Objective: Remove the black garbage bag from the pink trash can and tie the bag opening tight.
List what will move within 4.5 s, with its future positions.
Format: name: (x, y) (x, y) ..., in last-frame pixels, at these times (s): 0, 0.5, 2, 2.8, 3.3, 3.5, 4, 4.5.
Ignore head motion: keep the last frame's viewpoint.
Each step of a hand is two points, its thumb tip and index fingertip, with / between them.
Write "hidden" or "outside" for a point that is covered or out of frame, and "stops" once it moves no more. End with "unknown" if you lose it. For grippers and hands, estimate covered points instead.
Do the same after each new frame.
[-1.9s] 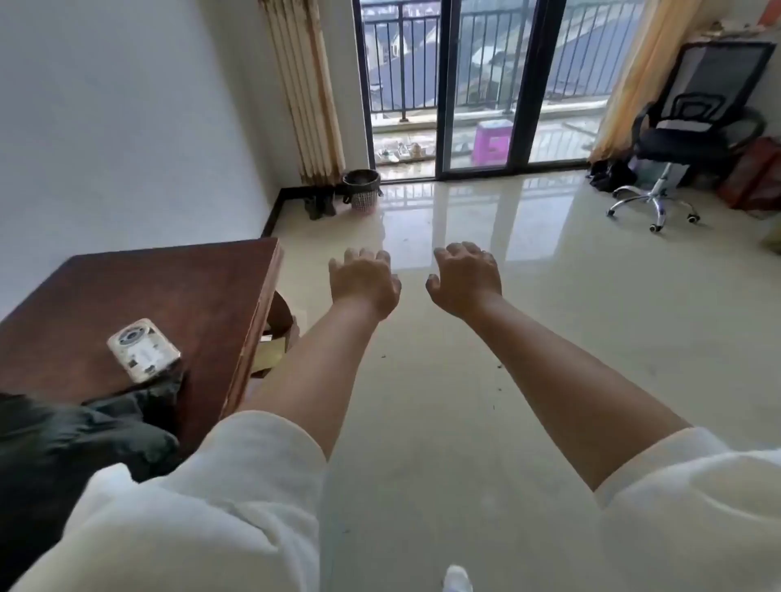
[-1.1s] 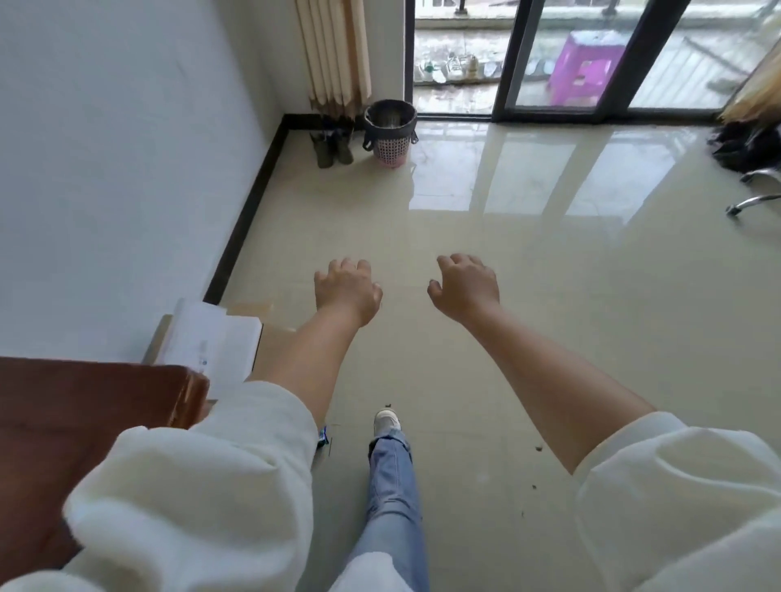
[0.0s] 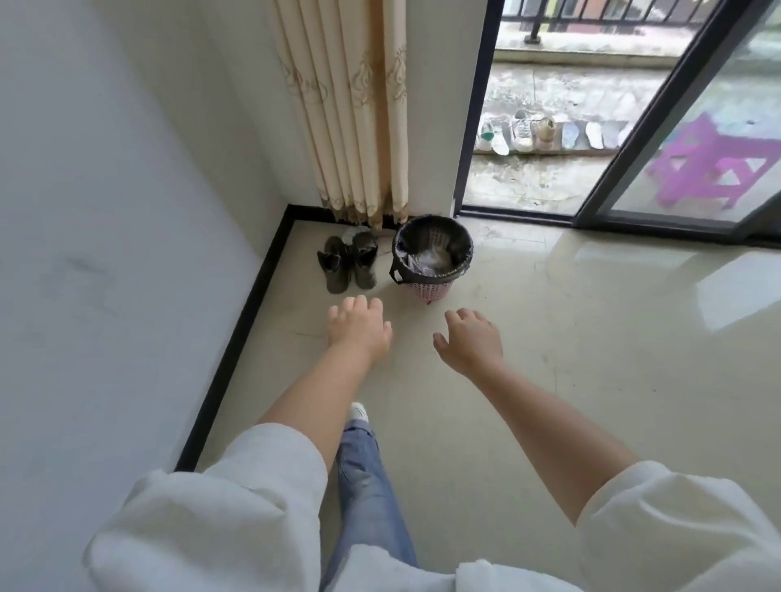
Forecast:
left hand: (385, 319)/(371, 309) (384, 194)/(377, 191) (409, 259)/(409, 259) (401, 265)/(402, 264) (410, 251)/(405, 245) (401, 245)/(409, 242) (393, 212)/(397, 212) (416, 216)/(412, 194)
right hand: (438, 332)/(450, 323) (429, 222)/(441, 226) (424, 261)/(425, 267) (420, 275)/(422, 276) (421, 259)/(432, 252) (429, 269)/(438, 257) (476, 259)/(477, 257) (450, 226)/(461, 224)

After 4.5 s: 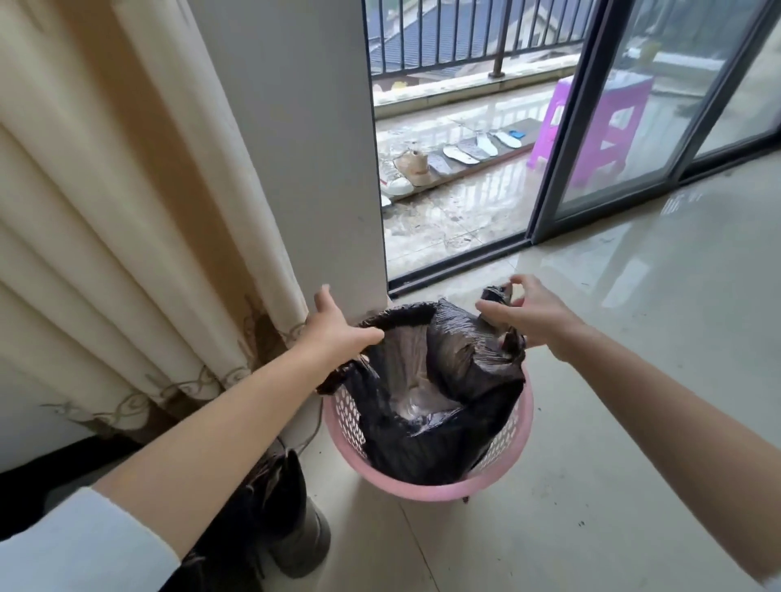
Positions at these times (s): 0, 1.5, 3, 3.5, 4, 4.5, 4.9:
black garbage bag: (430, 391) outside (773, 562) (729, 548) (712, 548) (707, 548) (720, 546)
left hand: (375, 330)/(329, 285) outside (770, 423)/(771, 448) (673, 448)/(687, 465) (700, 483)/(698, 475) (716, 438)/(705, 460) (725, 478)/(713, 481)
right hand: (477, 308)/(493, 293) outside outside outside (762, 481)/(749, 485) (700, 486)/(682, 477) (774, 504)/(732, 481)

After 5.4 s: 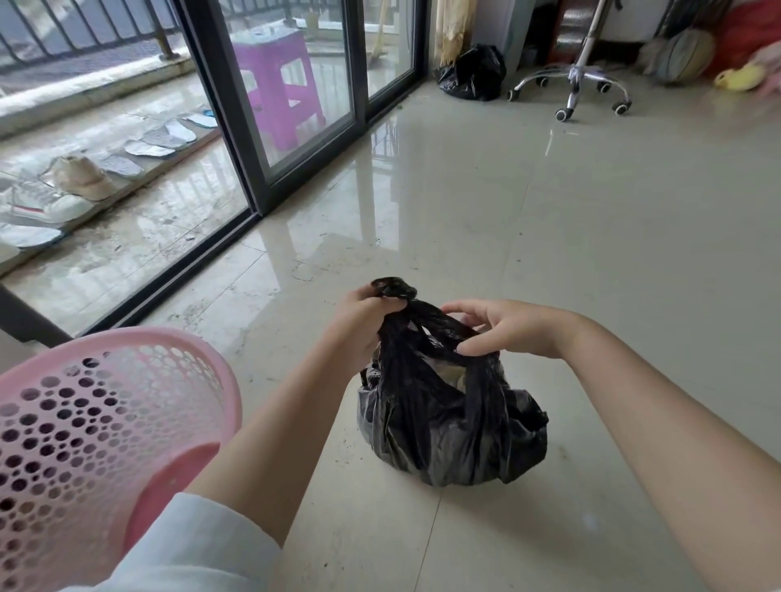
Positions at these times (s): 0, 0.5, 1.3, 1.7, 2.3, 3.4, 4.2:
black garbage bag: (448, 409) (442, 406) (439, 419) (439, 419) (436, 446) (434, 448) (417, 502)
left hand: (400, 304)/(411, 296) (350, 301)/(347, 310) (389, 275)/(404, 296) (345, 280)/(344, 315) (326, 331)/(326, 341) (402, 332)/(402, 347) (459, 437)/(424, 417)
right hand: (452, 351)/(428, 315) (442, 337)/(416, 328) (480, 260)/(493, 277) (474, 266)/(476, 294) (483, 387)/(509, 399) (505, 391)/(509, 393) (508, 329)/(506, 347)

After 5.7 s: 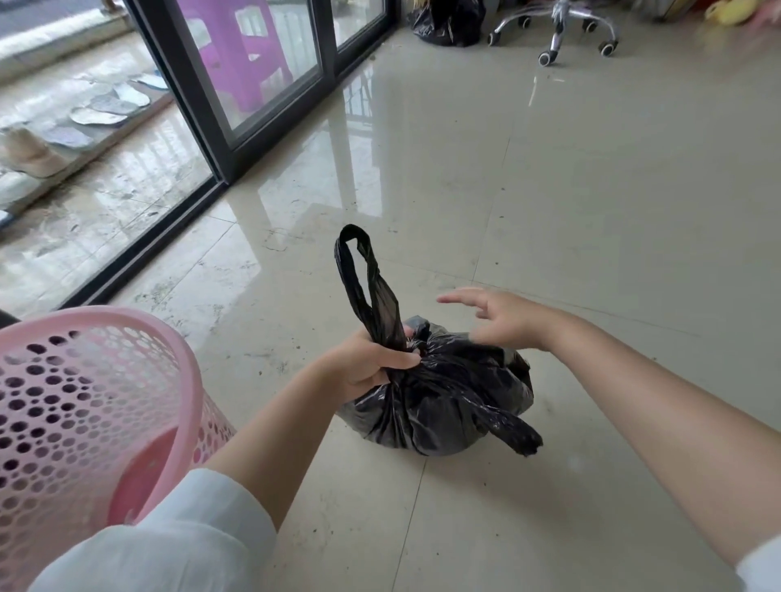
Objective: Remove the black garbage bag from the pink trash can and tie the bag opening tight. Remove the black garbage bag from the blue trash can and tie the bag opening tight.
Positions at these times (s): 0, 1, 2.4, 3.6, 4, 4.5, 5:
black garbage bag: (437, 393) (452, 415) (428, 447) (429, 455) (456, 381) outside hidden
left hand: (413, 369)/(423, 343) (403, 330)/(413, 319) (402, 316)/(416, 329) (412, 289)/(404, 289) (537, 127)/(536, 146) unknown
right hand: (471, 332)/(427, 300) (462, 350)/(432, 351) (448, 338)/(435, 341) (476, 365)/(462, 361) (603, 195)/(573, 185) unknown

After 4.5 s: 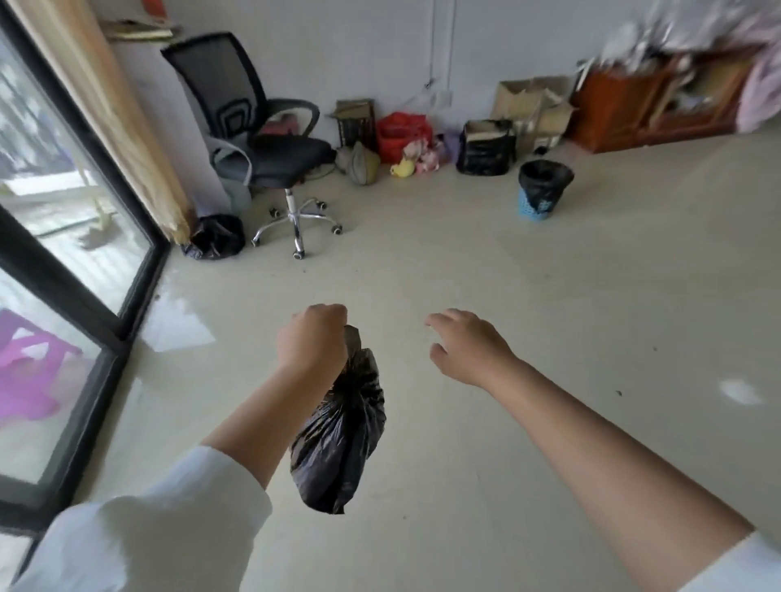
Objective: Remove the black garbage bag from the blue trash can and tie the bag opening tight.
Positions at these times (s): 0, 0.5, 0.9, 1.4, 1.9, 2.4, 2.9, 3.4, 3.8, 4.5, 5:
black garbage bag: (338, 430) (510, 269) (536, 200) (527, 138) (514, 155) (501, 201) stops
left hand: (322, 330)/(335, 330) (512, 96)/(520, 101) (553, 67)/(559, 72) (537, 68)/(544, 64) (513, 106)/(519, 102) (500, 162)/(506, 159) (526, 151)/(528, 151) (542, 176)/(542, 177) (550, 185)/(543, 187) (540, 176)/(538, 174) (546, 192)/(545, 189)
right hand: (435, 338)/(423, 315) (603, 100)/(602, 95) (605, 78)/(603, 72) (575, 79)/(574, 83) (544, 110)/(542, 113) (519, 163)/(517, 164) (547, 151)/(546, 151) (555, 170)/(550, 173) (560, 170)/(555, 173) (561, 172)/(560, 176) (560, 185)/(561, 186)

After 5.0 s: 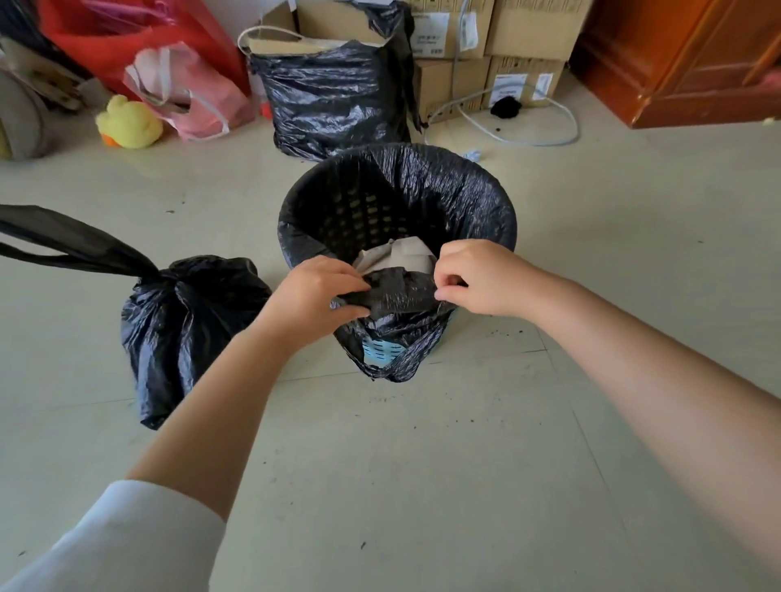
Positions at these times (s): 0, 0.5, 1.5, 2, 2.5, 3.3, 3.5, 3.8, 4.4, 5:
black garbage bag: (398, 250) (400, 246) (414, 231) (379, 253) (385, 263) (400, 258) (402, 248) (393, 248) (398, 256) (440, 146)
left hand: (359, 316)/(361, 294) (373, 229)/(350, 211) (382, 216)/(362, 232) (433, 272)/(389, 287) (367, 241)/(371, 229) (273, 221)/(274, 228) (270, 187)/(285, 202) (316, 168)/(336, 142) (316, 175)/(331, 154) outside
right hand: (429, 290)/(439, 293) (446, 237)/(449, 256) (550, 204)/(537, 211) (466, 224)/(464, 193) (476, 202)/(477, 201) (514, 207)/(514, 194) (528, 139)/(531, 143) (467, 110)/(473, 121) (473, 118)/(462, 113) outside

